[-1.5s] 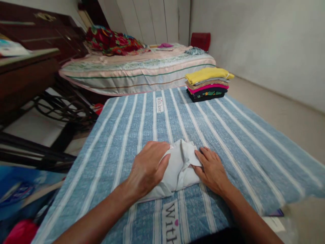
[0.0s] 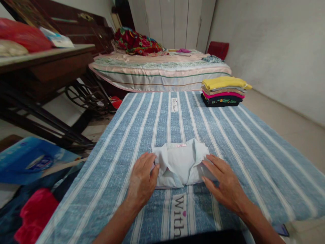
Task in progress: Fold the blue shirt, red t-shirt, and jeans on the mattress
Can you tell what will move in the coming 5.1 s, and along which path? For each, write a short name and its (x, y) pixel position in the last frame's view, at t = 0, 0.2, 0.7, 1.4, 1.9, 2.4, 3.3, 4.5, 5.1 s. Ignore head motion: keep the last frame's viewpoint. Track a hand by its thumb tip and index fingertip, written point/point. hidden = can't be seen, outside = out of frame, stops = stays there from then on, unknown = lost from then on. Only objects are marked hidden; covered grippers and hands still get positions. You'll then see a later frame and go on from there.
left hand: (157, 166)/(157, 157) (161, 165)/(160, 156) (164, 165)/(158, 154) (148, 162)/(146, 161) (152, 161)/(151, 163) (154, 161)/(153, 164) (154, 161)/(152, 164) (156, 160)/(151, 162) (158, 160)/(158, 155)
right hand: (206, 177)/(203, 162) (200, 175)/(199, 162) (194, 174)/(196, 161) (215, 161)/(214, 156) (216, 158)/(213, 159) (216, 159)/(213, 159) (216, 159)/(213, 159) (210, 152)/(209, 153) (204, 154)/(210, 158)

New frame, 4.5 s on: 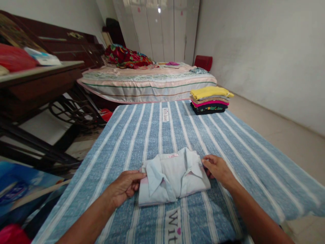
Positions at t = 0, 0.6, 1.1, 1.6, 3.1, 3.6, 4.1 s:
light blue collared shirt: (173, 176) (173, 177) (172, 177) (185, 140) hidden (211, 79) (213, 82)
left hand: (148, 175)/(143, 178) (150, 175)/(150, 170) (150, 177)/(150, 171) (164, 140)/(161, 134) unknown
right hand: (202, 160)/(202, 162) (196, 164)/(202, 167) (197, 162)/(201, 167) (208, 136)/(207, 138) unknown

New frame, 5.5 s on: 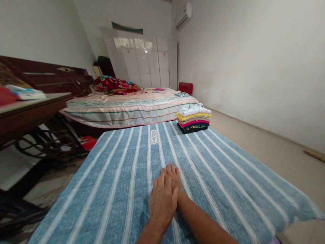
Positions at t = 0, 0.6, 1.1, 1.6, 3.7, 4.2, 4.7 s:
left hand: (174, 191)/(172, 183) (174, 194)/(173, 187) (176, 196)/(178, 190) (178, 198)/(180, 198) (179, 198)/(179, 188) (180, 201)/(185, 201) (181, 201)/(184, 197)

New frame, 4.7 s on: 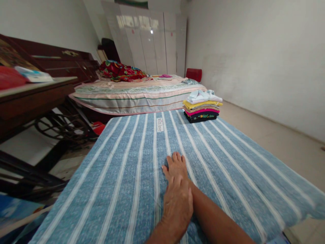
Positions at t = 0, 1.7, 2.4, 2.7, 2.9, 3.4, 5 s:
left hand: (186, 187)/(188, 183) (203, 186)/(197, 182) (211, 200)/(204, 215) (163, 206)/(160, 218) (134, 218)/(134, 227) outside unknown
right hand: (164, 166)/(168, 159) (167, 167)/(170, 159) (165, 165)/(170, 160) (167, 170)/(170, 163) (168, 172)/(172, 164) (169, 173)/(173, 165) (170, 175)/(174, 166)

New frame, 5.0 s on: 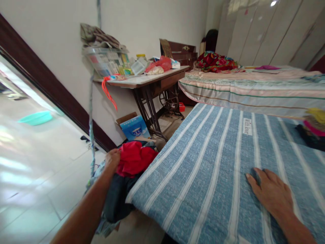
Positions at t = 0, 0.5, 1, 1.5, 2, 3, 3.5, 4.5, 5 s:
red t-shirt: hidden (201, 155) (227, 195) (219, 187) (222, 190) (246, 207) (234, 196) (239, 199) (226, 136)
right hand: (250, 176)/(255, 170) (250, 172)/(252, 167) (265, 168)/(255, 168) (249, 175)/(243, 174) (283, 169)/(272, 163) (286, 197)/(271, 200) outside/(252, 225) outside unknown

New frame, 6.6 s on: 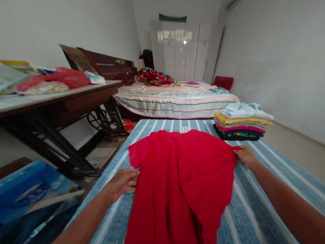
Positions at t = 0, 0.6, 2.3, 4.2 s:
red t-shirt: (179, 183) (180, 169) (172, 172) (182, 188)
left hand: (141, 174)/(137, 175) (144, 140)/(141, 139) (132, 195)/(128, 193) unknown
right hand: (233, 151)/(231, 151) (206, 132)/(205, 133) (191, 183)/(186, 168) outside

